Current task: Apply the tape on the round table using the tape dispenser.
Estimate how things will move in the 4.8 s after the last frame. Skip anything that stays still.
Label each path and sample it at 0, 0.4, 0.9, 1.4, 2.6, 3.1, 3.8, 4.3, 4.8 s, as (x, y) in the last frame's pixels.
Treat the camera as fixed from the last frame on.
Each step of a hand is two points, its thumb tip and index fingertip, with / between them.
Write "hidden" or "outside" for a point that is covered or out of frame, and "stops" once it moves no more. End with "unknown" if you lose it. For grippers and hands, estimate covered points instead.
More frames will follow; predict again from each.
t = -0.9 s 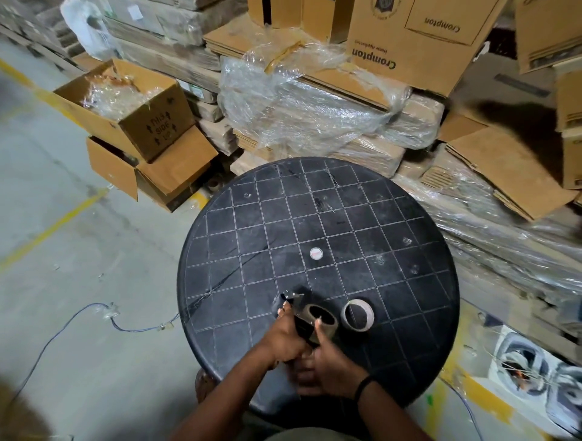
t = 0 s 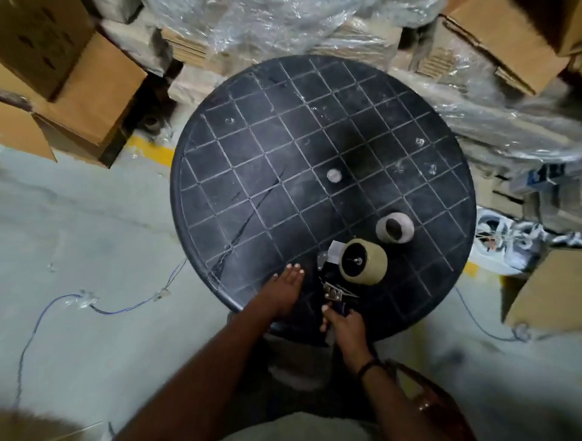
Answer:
handheld tape dispenser with tape roll: (347, 275) (327, 271) (325, 269) (326, 289) (324, 374) (319, 373) (351, 381) (329, 267) (328, 237)
left hand: (291, 295)/(299, 268) (283, 305)/(293, 274) (290, 305)/(296, 274) (293, 311)/(296, 276) (305, 335)/(299, 276) (307, 338)/(297, 279) (313, 332)/(299, 276) (288, 326)/(292, 280) (328, 273)/(317, 252)
right hand: (324, 312)/(326, 317) (307, 298)/(311, 315) (311, 297)/(316, 302) (314, 320)/(318, 324) (317, 394)/(313, 414) (306, 406)/(300, 420) (334, 437)/outside (328, 312)/(347, 302) (327, 277)/(348, 265)

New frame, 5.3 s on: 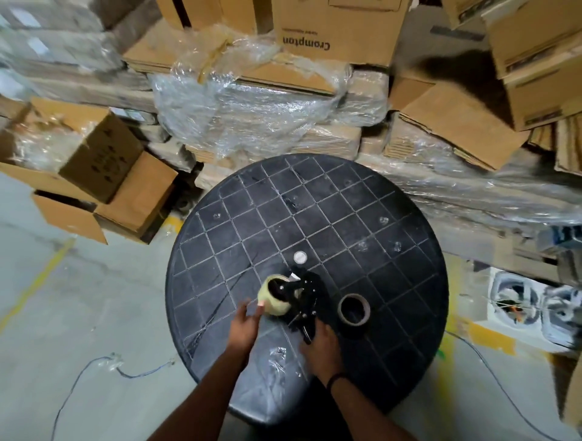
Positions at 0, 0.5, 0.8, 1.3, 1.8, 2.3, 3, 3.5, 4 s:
handheld tape dispenser with tape roll: (293, 298) (290, 266) (297, 268) (290, 253) (284, 269) (284, 256) (270, 267) (287, 283) (295, 309)
left hand: (268, 301)/(257, 301) (276, 254)/(276, 265) (285, 246)/(278, 259) (266, 253)/(268, 250) (271, 246)/(261, 237) (255, 221)/(268, 234) (265, 284)/(270, 267) (278, 281)/(276, 276) (284, 310)/(276, 310)
right hand: (300, 343)/(310, 329) (306, 298)/(294, 307) (293, 300)/(304, 300) (304, 292)/(325, 255) (296, 306)/(299, 290) (299, 291)/(300, 260) (286, 298)/(299, 255) (288, 321)/(300, 283) (298, 340)/(305, 318)

